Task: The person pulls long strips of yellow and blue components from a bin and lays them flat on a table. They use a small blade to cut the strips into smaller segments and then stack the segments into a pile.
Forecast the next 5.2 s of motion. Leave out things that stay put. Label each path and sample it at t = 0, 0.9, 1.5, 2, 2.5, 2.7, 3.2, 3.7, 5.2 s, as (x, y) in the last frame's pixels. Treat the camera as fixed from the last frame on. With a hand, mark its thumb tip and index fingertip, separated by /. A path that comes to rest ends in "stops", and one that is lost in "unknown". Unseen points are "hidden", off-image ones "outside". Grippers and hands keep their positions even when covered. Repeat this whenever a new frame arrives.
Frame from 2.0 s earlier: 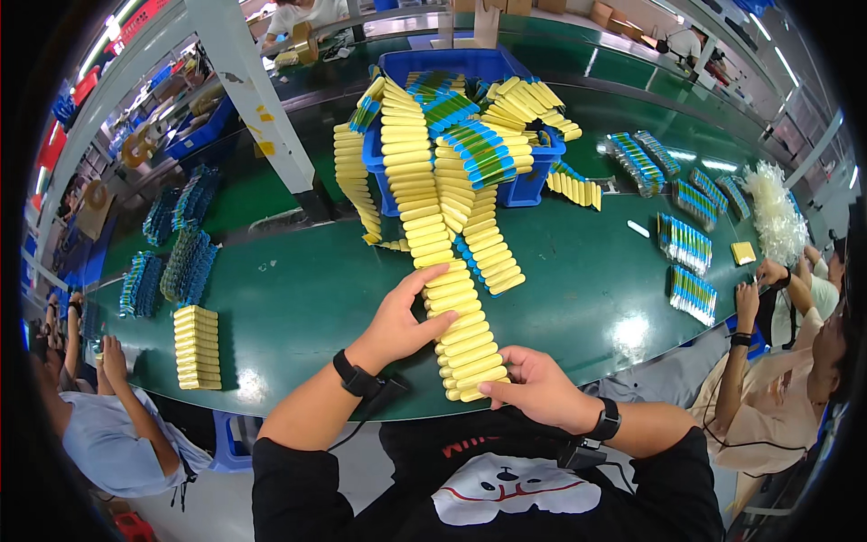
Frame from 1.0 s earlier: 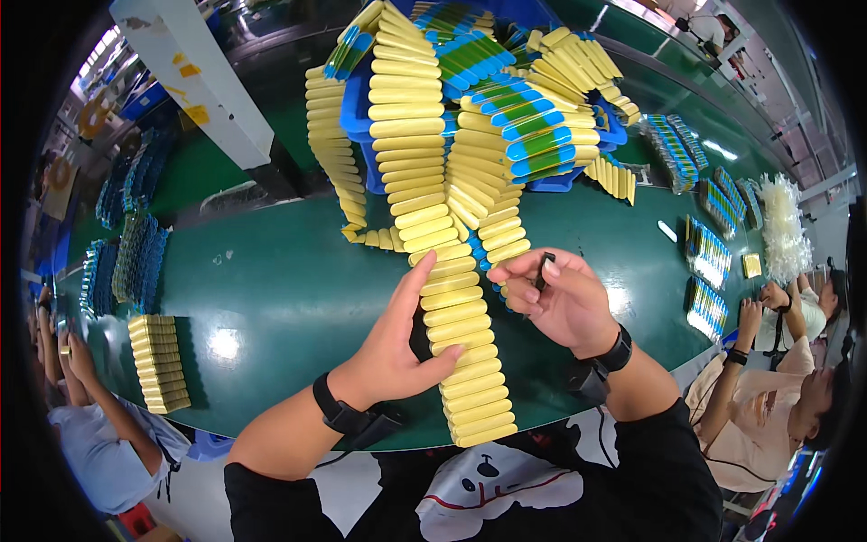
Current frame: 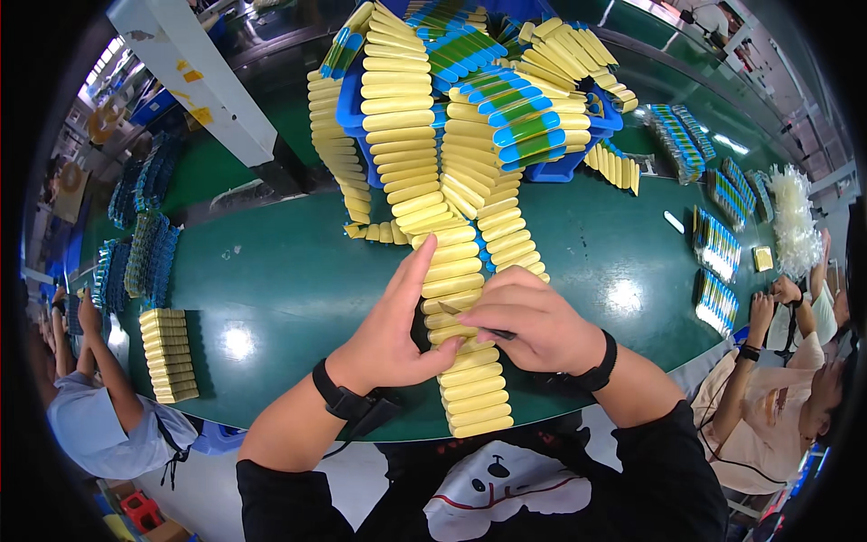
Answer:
small black cutting blade: (477, 322) (544, 336) (513, 415) (531, 298) (493, 299) (546, 268) (517, 407) (507, 408) (551, 387)
long yellow and blue component strip: (433, 237) (431, 215) (450, 232) (434, 223) (431, 208) (435, 183) (424, 241) (442, 246) (453, 286)
left hand: (455, 341)/(434, 234) (486, 420)/(511, 328) (458, 350)/(447, 276) (457, 332)/(449, 265) (453, 334)/(444, 248) (456, 354)/(453, 265) (454, 333)/(436, 246) (457, 328)/(456, 253) (438, 375)/(394, 236)
right hand: (489, 330)/(460, 315) (528, 353)/(516, 350) (503, 426)/(509, 431) (511, 329)/(499, 334) (495, 299)/(478, 289) (520, 290)/(509, 284) (508, 417)/(505, 420) (502, 426)/(502, 431) (531, 411)/(522, 407)

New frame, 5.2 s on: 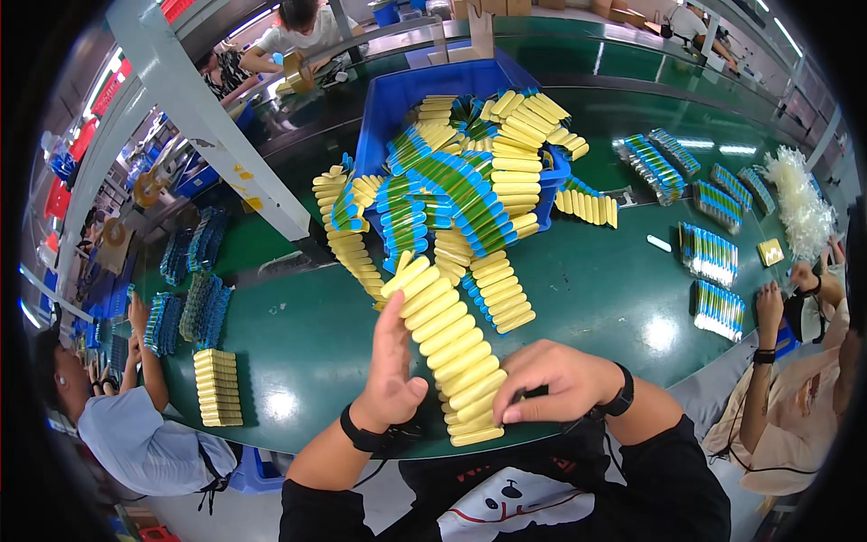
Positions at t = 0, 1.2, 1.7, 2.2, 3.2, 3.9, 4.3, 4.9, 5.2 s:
small black cutting blade: (523, 394) hidden hidden (837, 159) (516, 430) (516, 434) (471, 344) (507, 332) (505, 378)
long yellow and blue component strip: (436, 318) (389, 113) (483, 7) (581, 99) (458, 262) (444, 285) (443, 263) (442, 250) (444, 271)
left hand: (427, 384)/(397, 288) (453, 179)/(362, 129) (444, 117)/(420, 97) (314, 32)/(321, 31) (431, 301)/(421, 228) (453, 357)/(448, 309) (457, 362)/(442, 300) (465, 423)/(472, 352) (454, 424)/(452, 337)

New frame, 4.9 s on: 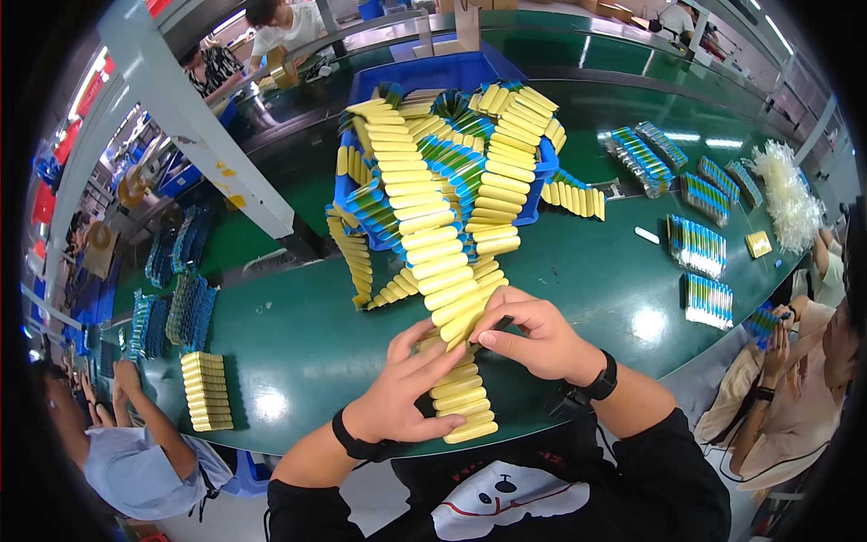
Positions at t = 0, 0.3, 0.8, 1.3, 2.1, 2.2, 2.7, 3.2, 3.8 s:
small black cutting blade: (499, 327) (498, 373) (484, 425) (486, 327) (491, 364) (503, 393) (492, 413) (471, 337) (465, 329)
long yellow and blue component strip: (431, 244) (433, 266) (417, 290) (411, 259) (414, 279) (424, 318) (438, 315) (427, 285) (428, 281)
left hand: (458, 419)/(463, 347) (448, 421)/(443, 332) (445, 347)/(434, 276) (452, 344)/(448, 269) (466, 405)/(452, 312) (433, 374)/(418, 284) (441, 347)/(436, 308) (437, 346)/(421, 307) (443, 358)/(428, 313)
right hand: (483, 341)/(476, 337) (489, 392)/(482, 396) (481, 439)/(476, 444) (463, 330)/(451, 320) (481, 388)/(472, 386) (492, 412)/(480, 411) (487, 426)/(489, 432) (453, 342)/(442, 330) (461, 335)/(448, 325)

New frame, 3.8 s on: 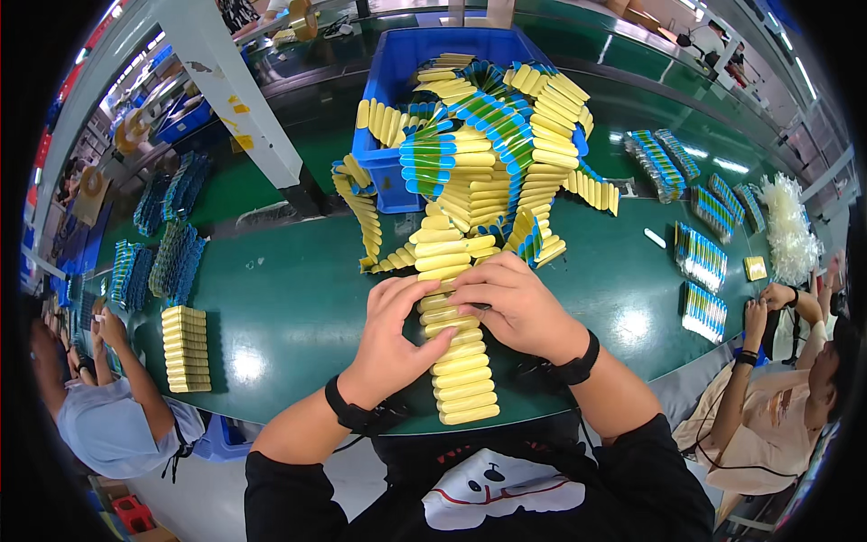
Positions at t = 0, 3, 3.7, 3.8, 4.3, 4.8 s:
small black cutting blade: (474, 306) hidden (542, 448) (519, 442) (502, 424) (488, 409)
long yellow and blue component strip: (440, 251) (694, 10) (414, 280) (422, 287) (419, 286) (441, 282)
left hand: (445, 334)/(436, 284) (271, 22)/(293, 33) (406, 47)/(420, 13) (416, 64)/(421, 32) (418, 381)/(401, 301) (446, 327)/(440, 254)

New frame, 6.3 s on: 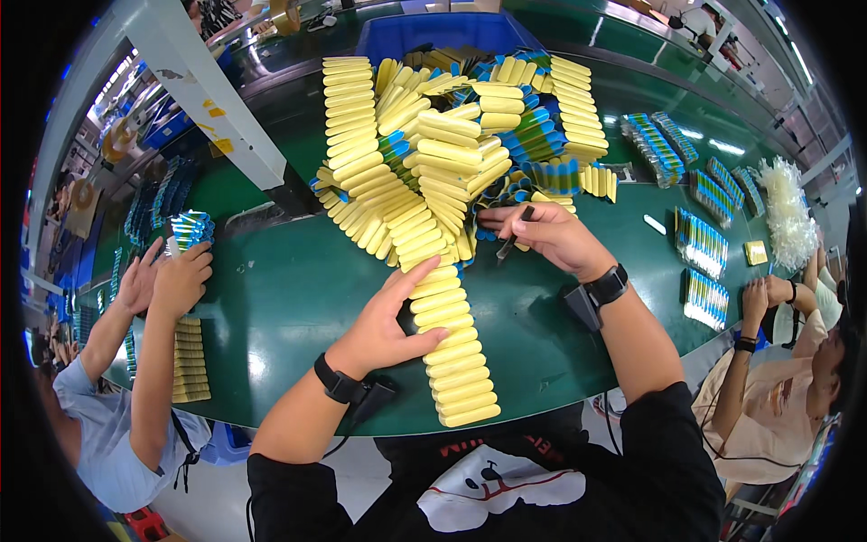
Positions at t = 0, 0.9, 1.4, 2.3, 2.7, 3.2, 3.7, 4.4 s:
small black cutting blade: (516, 232) (473, 304) (504, 336) (485, 312) (517, 280) (510, 395) (522, 338) (525, 277)
long yellow and blue component strip: (423, 257) (419, 242) (427, 236) (417, 230) (404, 231) (412, 282) (427, 260) (393, 238)
left hand: (443, 334)/(440, 259) (446, 336)/(445, 253) (458, 402)/(452, 301) (444, 334)/(432, 264) (443, 339)/(428, 262) (438, 334)/(413, 256) (451, 331)/(440, 251) (435, 345)/(419, 255)
right hand: (510, 228)/(498, 237) (463, 310)/(453, 297) (490, 362)/(481, 361) (460, 319)/(448, 304) (490, 296)/(483, 287) (505, 415)/(499, 416) (506, 365)/(498, 371) (501, 290)/(493, 282)

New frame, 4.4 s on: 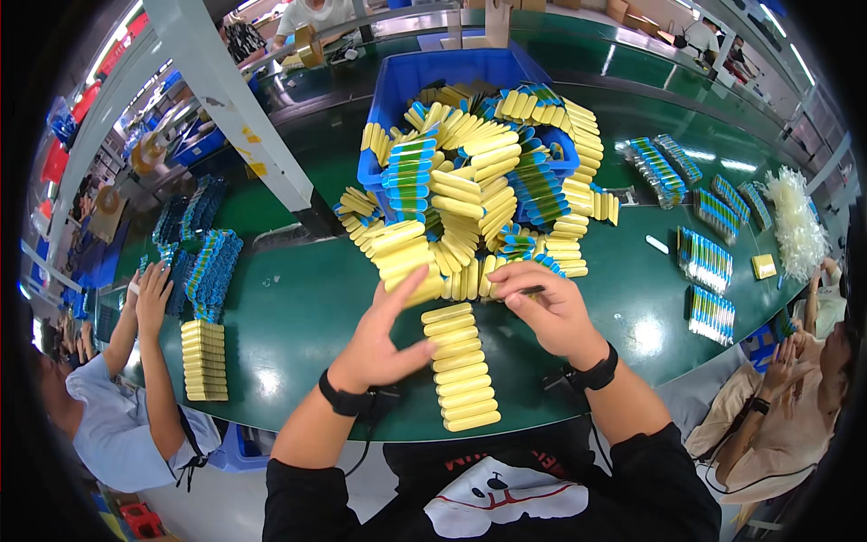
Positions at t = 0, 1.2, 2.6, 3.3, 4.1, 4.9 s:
small black cutting blade: (523, 291) (737, 242) hidden hidden hidden (514, 421)
long yellow and blue component strip: (404, 257) (489, 234) outside (591, 192) (442, 312) (435, 293)
left hand: (441, 354)/(428, 273) (329, 220)/(325, 204) (368, 51)/(373, 36) (361, 98)/(363, 76) (386, 375)/(391, 287) (451, 340)/(444, 284)
right hand: (501, 304)/(494, 297) (719, 319)/(701, 301) unknown

